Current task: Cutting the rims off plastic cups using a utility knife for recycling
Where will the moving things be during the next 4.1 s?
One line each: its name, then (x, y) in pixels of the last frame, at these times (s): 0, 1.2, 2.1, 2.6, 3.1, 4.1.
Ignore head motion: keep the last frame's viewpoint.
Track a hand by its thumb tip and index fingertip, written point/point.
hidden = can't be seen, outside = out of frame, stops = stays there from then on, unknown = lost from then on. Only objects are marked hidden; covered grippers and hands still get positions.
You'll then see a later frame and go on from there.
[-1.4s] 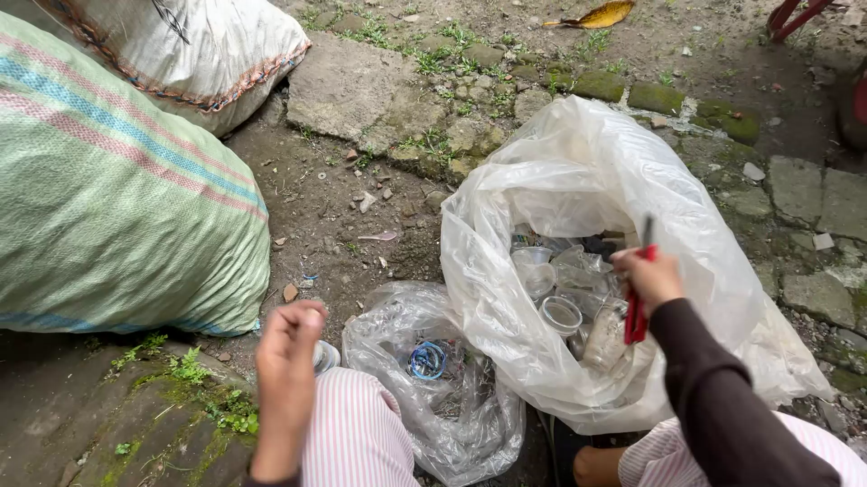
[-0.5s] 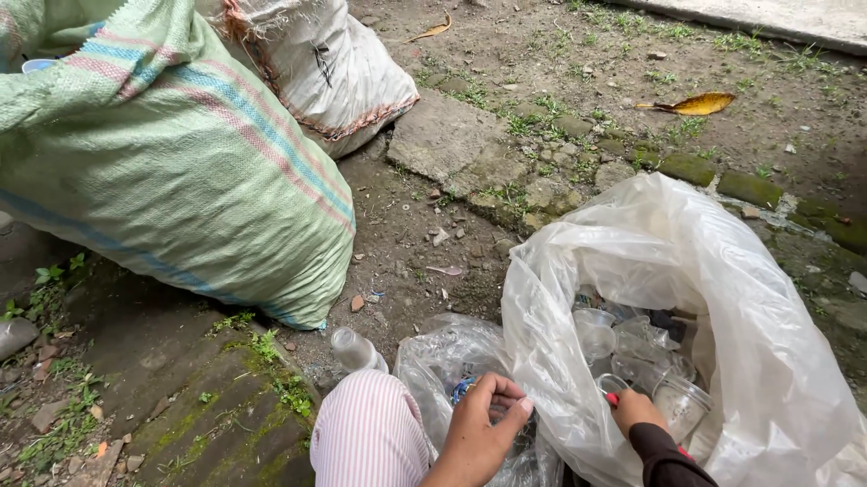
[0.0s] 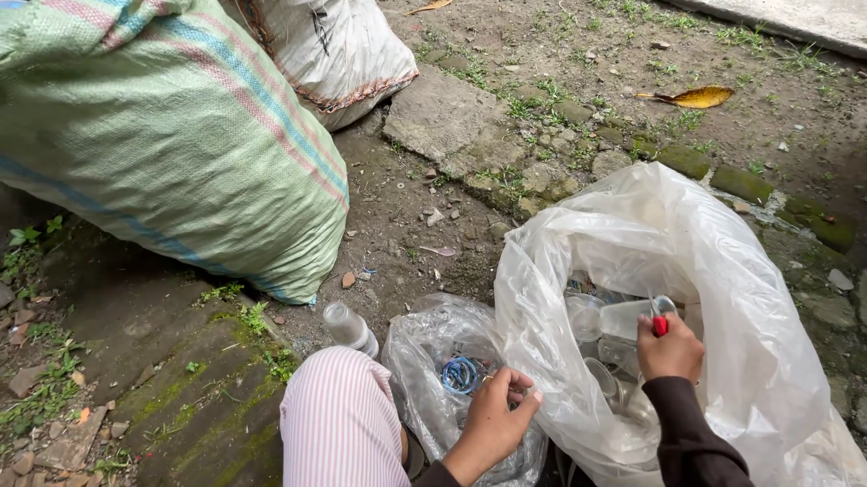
red utility knife: (658, 322) (552, 421) (554, 400) (534, 412) (525, 404) (534, 404)
clear plastic cup: (629, 321) (464, 368) (468, 370) (460, 377) (471, 366) (478, 360)
left hand: (536, 398)/(530, 391) (472, 394)/(464, 375) (467, 397)/(459, 387) (462, 404)/(459, 391) (472, 381)/(485, 388) (478, 384)/(464, 407)
right hand: (645, 320)/(657, 334) (535, 372)/(527, 368) (507, 396)/(523, 387) (507, 413)/(506, 377) (504, 405)/(506, 376) (518, 406)/(513, 374)

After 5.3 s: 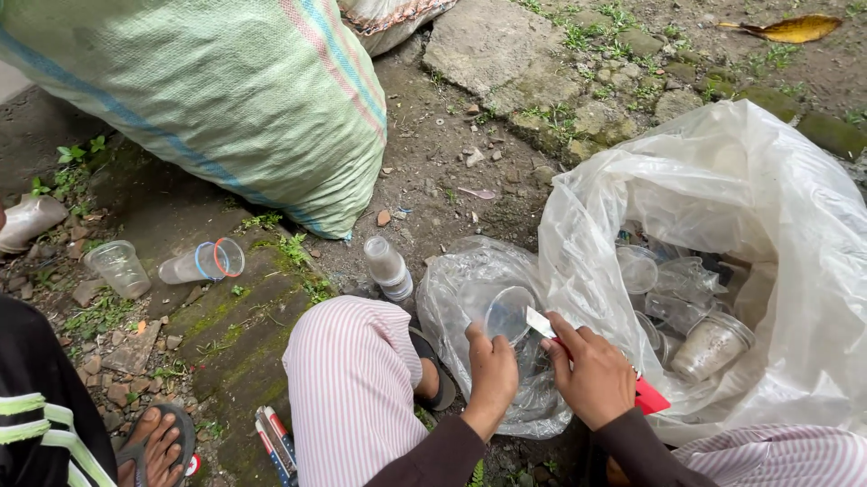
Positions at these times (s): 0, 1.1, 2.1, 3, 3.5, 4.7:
red utility knife: (596, 361) (554, 367) (587, 347) (592, 322) (593, 325) (707, 328)
clear plastic cup: (504, 314) (500, 313) (494, 312) (531, 323) (534, 322) (382, 245)
left hand: (499, 341)/(482, 320) (515, 333)/(532, 325) (493, 336)/(495, 323) (524, 343)/(491, 299) (503, 313)/(504, 301) (351, 235)/(377, 220)
right hand: (551, 345)/(553, 314) (521, 343)/(520, 344) (540, 339)/(551, 320) (564, 325)/(578, 333) (564, 330)/(569, 337) (703, 287)/(689, 281)

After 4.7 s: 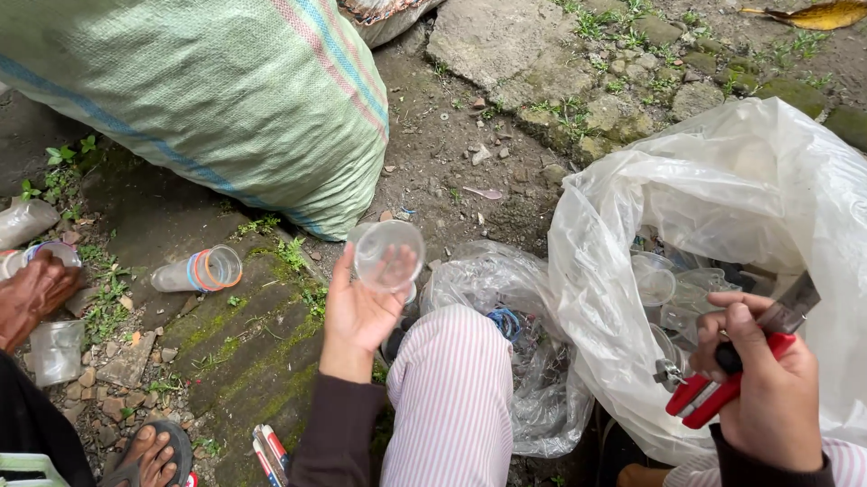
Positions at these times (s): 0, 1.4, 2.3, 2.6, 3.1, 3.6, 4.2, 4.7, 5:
red utility knife: (738, 358) outside (654, 324) (738, 334) (731, 364) (734, 351) outside (717, 349) (611, 329)
clear plastic cup: (715, 359) (715, 359) (715, 359) (698, 360) (664, 359) (656, 362) (606, 378) (591, 370) (542, 360)
dirty whitish plastic cup: (720, 355) (720, 355) (720, 355) (702, 356) (667, 351) (663, 357) (762, 317) (739, 346) (727, 362)
left hand: (353, 248)/(381, 230) (392, 291)/(371, 271) (319, 312)/(288, 303) (271, 341)/(260, 323) (684, 408)/(635, 328) (648, 412)/(624, 371) (609, 435)/(606, 403) (587, 422)/(580, 360) (543, 403)/(524, 360)
right hand: (734, 313)/(718, 305) outside (652, 325)/(654, 329) (724, 346)/(729, 345) (686, 364)/(695, 375) (692, 352)/(700, 370) (836, 306)/(826, 324) (676, 319)/(664, 320) (578, 350)/(583, 343)

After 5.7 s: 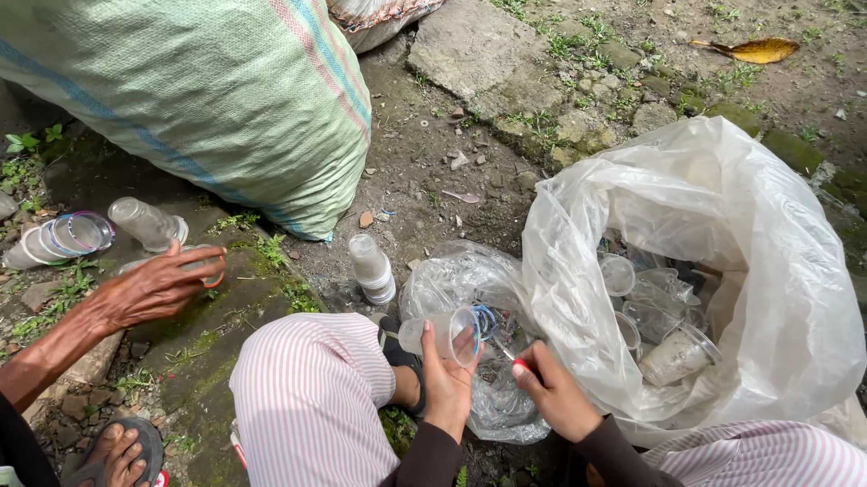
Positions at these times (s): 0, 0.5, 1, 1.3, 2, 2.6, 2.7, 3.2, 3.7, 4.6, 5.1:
red utility knife: (520, 365) (522, 368) (530, 387) (524, 384) (559, 384) (575, 371) (577, 368) (570, 379) (530, 370) (572, 371) (575, 364)
clear plastic cup: (442, 335) (469, 338) (449, 327) (465, 332) (469, 331) (468, 339) (468, 336) (477, 327) (468, 324) (468, 323) (467, 332)
left hand: (427, 330)/(447, 321) (502, 363)/(446, 327) (463, 362)/(455, 340) (462, 348)/(449, 343) (469, 361)/(437, 338) (466, 368)/(428, 342) (462, 363)/(430, 341) (467, 335)/(446, 326) (482, 340)/(495, 358) (478, 346)/(491, 367) (481, 358)/(476, 374)
right hand: (517, 369)/(520, 372) (509, 369)/(520, 370) (503, 372)/(515, 369) (501, 378)/(512, 374) (516, 370)/(529, 365) (527, 361)/(535, 354) (528, 357)/(536, 348) (522, 359)/(504, 331) (516, 360)/(500, 332) (527, 357)/(533, 347) (536, 359)/(541, 347)

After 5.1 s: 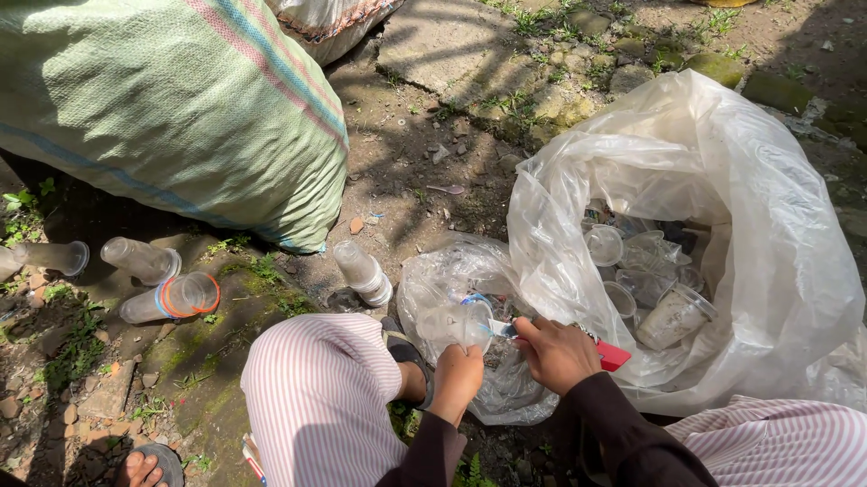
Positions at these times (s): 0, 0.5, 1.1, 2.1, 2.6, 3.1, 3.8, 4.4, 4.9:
red utility knife: (562, 344) (561, 357) (549, 364) (562, 363) (579, 351) (550, 350) (540, 339) (522, 360) (509, 343)
clear plastic cup: (455, 326) (468, 320) (472, 309) (472, 312) (497, 333) (491, 350) (485, 346) (473, 332) (452, 329)
left hand: (473, 350)/(471, 365) (455, 337)/(453, 358) (470, 331)/(484, 338) (473, 331)/(485, 337) (514, 347)/(492, 321) (486, 382)/(482, 373) (506, 379)/(465, 320) (467, 352)/(445, 313) (452, 344)/(448, 338)
right hand: (524, 343)/(527, 331) (517, 355)/(492, 331) (509, 354)/(493, 331) (521, 352)/(498, 326) (551, 335)/(534, 308) (535, 339)/(526, 323) (515, 341)/(526, 352) (494, 351)/(502, 357) (495, 343)/(497, 341)

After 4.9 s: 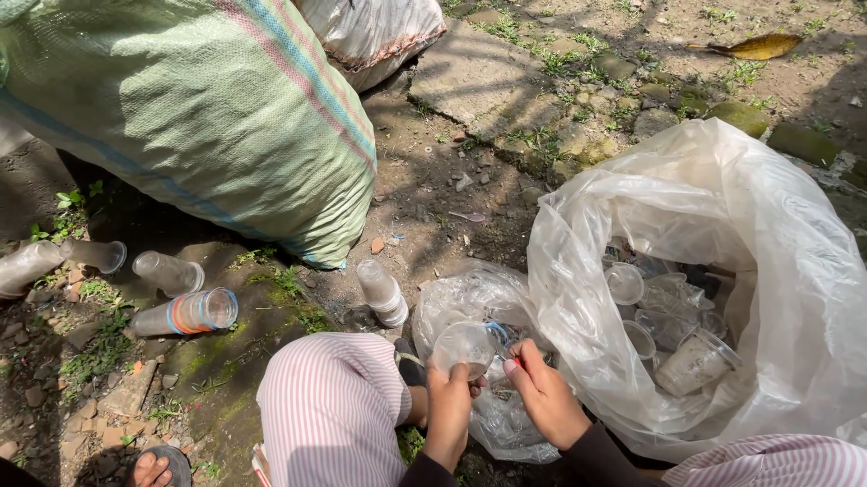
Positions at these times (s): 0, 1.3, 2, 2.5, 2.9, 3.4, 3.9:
red utility knife: (522, 368) (541, 363) (615, 355) (669, 349) (653, 351) (811, 399) (856, 414)
clear plastic cup: (465, 350) (495, 371) (361, 288) (328, 258) (359, 267) (367, 285) (361, 284)
left hand: (465, 365)/(461, 359) (482, 365)/(461, 328) (334, 282)/(336, 261) (326, 255)/(298, 244) (368, 273)/(336, 242) (387, 298)/(360, 253) (220, 334)/(205, 337)
right hand: (509, 368)/(510, 366) (532, 375)/(537, 372) (594, 368)/(584, 366) (632, 344)/(624, 354) (621, 347)/(614, 353) outside/(864, 332) outside

